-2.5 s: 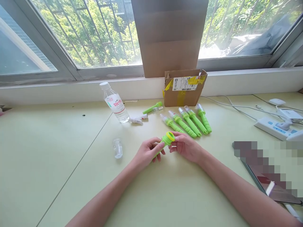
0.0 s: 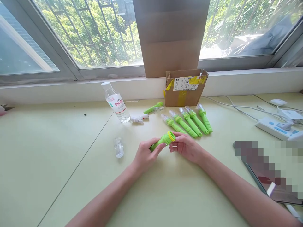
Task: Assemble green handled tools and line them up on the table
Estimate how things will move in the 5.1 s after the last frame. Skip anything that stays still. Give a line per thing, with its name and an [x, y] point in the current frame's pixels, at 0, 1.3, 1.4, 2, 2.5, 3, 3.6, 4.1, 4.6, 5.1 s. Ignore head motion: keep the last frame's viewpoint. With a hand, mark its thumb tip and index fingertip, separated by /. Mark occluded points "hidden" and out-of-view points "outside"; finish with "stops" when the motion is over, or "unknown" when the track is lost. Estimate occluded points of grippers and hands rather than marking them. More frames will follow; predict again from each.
left hand: [165, 144]/[163, 149] [165, 144]/[165, 152] [165, 143]/[165, 152] [162, 142]/[165, 150] [158, 139]/[164, 146] [161, 140]/[165, 148] [164, 142]/[162, 152] [162, 141]/[161, 153] stops
right hand: [175, 139]/[169, 136] [175, 140]/[170, 142] [175, 140]/[169, 140] [175, 135]/[180, 155] [173, 136]/[180, 151] [174, 134]/[175, 144] [175, 137]/[172, 143] stops

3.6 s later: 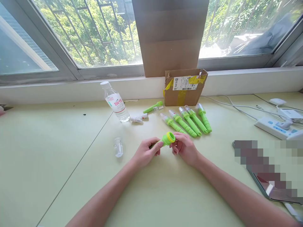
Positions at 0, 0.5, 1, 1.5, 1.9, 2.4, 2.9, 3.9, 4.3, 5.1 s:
right hand: [174, 137]/[171, 142] [174, 135]/[172, 144] [174, 136]/[172, 142] [174, 137]/[171, 143] [174, 139]/[167, 139] [174, 140]/[166, 137] [174, 139]/[170, 137] [175, 143]/[168, 141] [174, 140]/[168, 140] [174, 139]/[169, 136]

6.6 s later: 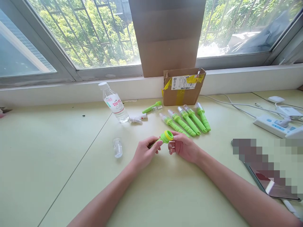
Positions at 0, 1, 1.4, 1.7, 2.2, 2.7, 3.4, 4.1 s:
left hand: [162, 142]/[162, 147] [160, 141]/[162, 154] [160, 141]/[163, 155] [164, 142]/[161, 150] [161, 141]/[158, 153] [160, 141]/[156, 159] [163, 147]/[159, 145] [164, 147]/[158, 152]

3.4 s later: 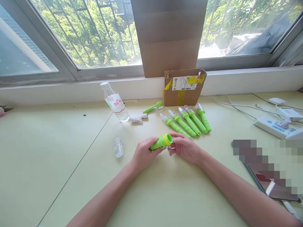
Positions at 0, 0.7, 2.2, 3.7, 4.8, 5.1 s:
left hand: [163, 147]/[160, 145] [164, 147]/[158, 152] [163, 142]/[156, 152] [162, 140]/[159, 148] [164, 144]/[159, 159] [168, 149]/[162, 153]

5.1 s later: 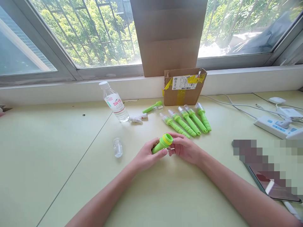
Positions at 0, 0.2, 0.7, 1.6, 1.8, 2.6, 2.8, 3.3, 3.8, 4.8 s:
left hand: [167, 149]/[162, 153] [166, 147]/[161, 147] [163, 145]/[160, 149] [162, 142]/[158, 154] [160, 139]/[157, 151] [160, 141]/[159, 156] [161, 141]/[159, 153] [159, 139]/[156, 151] [165, 147]/[162, 151] [162, 145]/[156, 151]

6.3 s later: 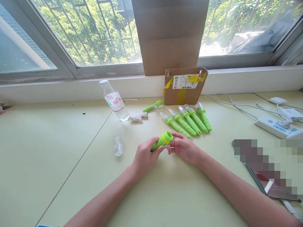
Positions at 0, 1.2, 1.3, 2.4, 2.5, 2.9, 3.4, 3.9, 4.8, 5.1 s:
left hand: [163, 145]/[160, 145] [164, 144]/[160, 154] [164, 144]/[160, 154] [160, 139]/[158, 155] [161, 140]/[159, 155] [165, 146]/[157, 141] [162, 145]/[159, 144] [165, 147]/[158, 147] [162, 145]/[160, 155] [161, 141]/[160, 151]

